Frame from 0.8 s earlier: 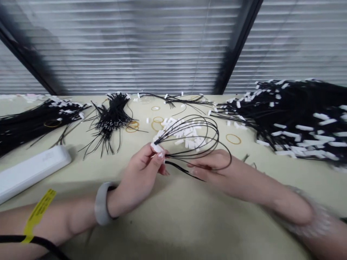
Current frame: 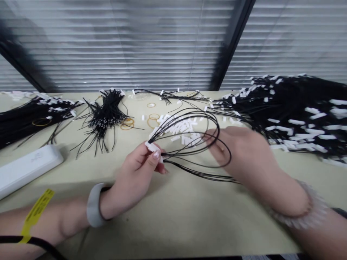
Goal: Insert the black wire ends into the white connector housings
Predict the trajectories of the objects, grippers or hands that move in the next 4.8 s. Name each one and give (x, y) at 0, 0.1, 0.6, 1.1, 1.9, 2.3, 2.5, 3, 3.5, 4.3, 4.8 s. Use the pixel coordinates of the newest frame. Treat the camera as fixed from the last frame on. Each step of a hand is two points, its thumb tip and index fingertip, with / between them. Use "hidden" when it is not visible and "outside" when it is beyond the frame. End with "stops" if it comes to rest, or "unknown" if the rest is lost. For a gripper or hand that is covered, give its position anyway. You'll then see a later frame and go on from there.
black wire harness with white connectors: (187, 147) (186, 146) (192, 153) (191, 166) (190, 169) (191, 170) (190, 172) (190, 176) (188, 158) (186, 148) (192, 153)
left hand: (159, 150)/(162, 156) (158, 149)/(160, 156) (166, 153)/(168, 159) (172, 163)/(172, 170) (173, 167)/(173, 175) (174, 169)/(174, 176) (175, 169)/(174, 178) (177, 173)/(173, 183) (171, 158)/(169, 165) (166, 152)/(166, 160) (168, 156)/(169, 163)
right hand: (211, 140)/(211, 144) (223, 129)/(222, 132) (248, 144)/(252, 87) (200, 162)/(195, 169) (202, 168)/(198, 175) (200, 167)/(198, 176) (196, 165)/(195, 174) (193, 170)/(195, 177) (200, 165)/(207, 174) (223, 152)/(223, 156) (227, 124)/(227, 123)

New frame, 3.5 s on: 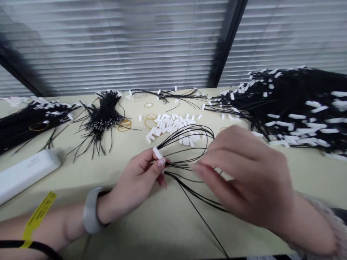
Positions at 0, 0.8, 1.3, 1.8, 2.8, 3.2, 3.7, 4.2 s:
black wire harness with white connectors: (184, 159) (182, 149) (187, 154) (186, 162) (186, 164) (184, 171) (188, 159) (180, 147)
left hand: (167, 159)/(165, 166) (161, 154)/(162, 161) (164, 157)/(166, 164) (164, 163)/(165, 170) (165, 166)/(166, 172) (168, 168)/(167, 179) (166, 160)/(167, 166) (159, 153)/(162, 157)
right hand: (194, 167)/(202, 176) (220, 151)/(220, 155) (220, 123)/(219, 122) (200, 155)/(206, 166) (196, 161)/(200, 171) (187, 160)/(189, 170) (202, 142)/(198, 140) (187, 173)/(195, 186)

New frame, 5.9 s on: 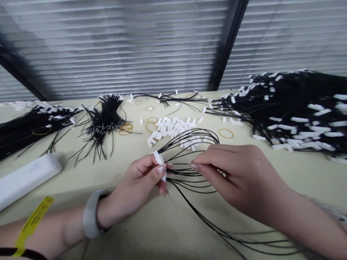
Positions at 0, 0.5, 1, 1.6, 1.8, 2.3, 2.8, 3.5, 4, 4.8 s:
black wire harness with white connectors: (187, 165) (190, 168) (189, 173) (188, 181) (187, 183) (182, 190) (185, 159) (179, 151) (180, 152) (180, 163)
left hand: (169, 167)/(169, 171) (171, 171)/(171, 177) (173, 173)/(171, 179) (175, 175)/(170, 185) (175, 177)/(169, 187) (178, 179)/(168, 191) (165, 163)/(166, 170) (162, 159)/(162, 169) (160, 158)/(162, 166) (164, 164)/(164, 175)
right hand: (201, 165)/(195, 171) (200, 166)/(196, 176) (199, 167)/(207, 180) (196, 176)/(195, 183) (190, 180)/(191, 185) (186, 182)/(188, 185) (190, 200)/(204, 208) (211, 167)/(216, 179) unknown

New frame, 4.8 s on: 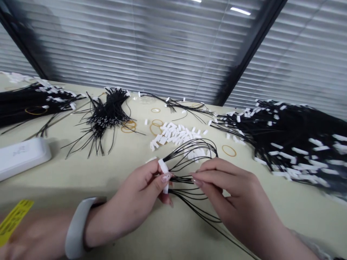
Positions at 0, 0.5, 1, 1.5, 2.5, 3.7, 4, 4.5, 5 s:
black wire harness with white connectors: (187, 176) (191, 185) (189, 188) (189, 189) (190, 194) (193, 208) (191, 211) (192, 203) (188, 164)
left hand: (170, 174)/(168, 186) (169, 179)/(169, 190) (169, 184)/(172, 195) (171, 186)/(172, 198) (175, 190)/(170, 207) (181, 201)/(174, 220) (177, 202)/(176, 220) (176, 191)/(174, 205) (165, 166)/(167, 173)
right hand: (201, 181)/(191, 188) (202, 185)/(191, 190) (201, 187)/(198, 201) (200, 190)/(199, 208) (213, 204)/(213, 226) (202, 209)/(208, 224) (202, 212)/(205, 224) (207, 198)/(199, 195) (202, 215)/(223, 226)

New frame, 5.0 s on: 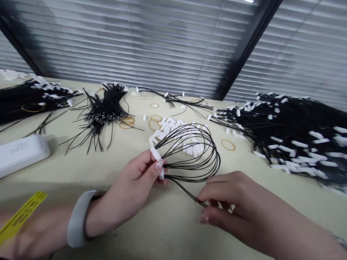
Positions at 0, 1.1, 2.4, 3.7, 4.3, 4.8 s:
black wire harness with white connectors: (187, 157) (192, 181) (188, 189) (185, 194) (185, 171) (186, 166)
left hand: (164, 160)/(166, 167) (171, 169)/(172, 180) (174, 176)/(172, 189) (176, 176)/(174, 190) (166, 161)/(164, 174) (162, 160)/(163, 171)
right hand: (200, 207)/(221, 217) (205, 174)/(197, 180) (194, 179)/(185, 185) (189, 184)/(180, 195) (206, 220)/(196, 235) (269, 119)/(264, 122)

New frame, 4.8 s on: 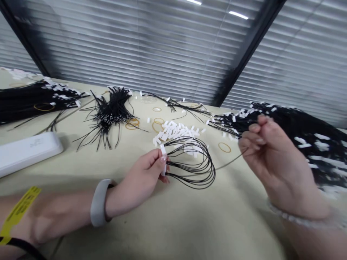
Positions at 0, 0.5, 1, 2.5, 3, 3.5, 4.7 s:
black wire harness with white connectors: (189, 162) (191, 176) (192, 179) outside outside hidden hidden
left hand: (168, 157)/(168, 167) (176, 165)/(172, 179) (174, 168)/(170, 182) (155, 160)/(173, 140) unknown
right hand: (257, 124)/(253, 127) (192, 167)/(194, 178) (189, 167)/(202, 183) outside outside (318, 157)/(324, 147) unknown

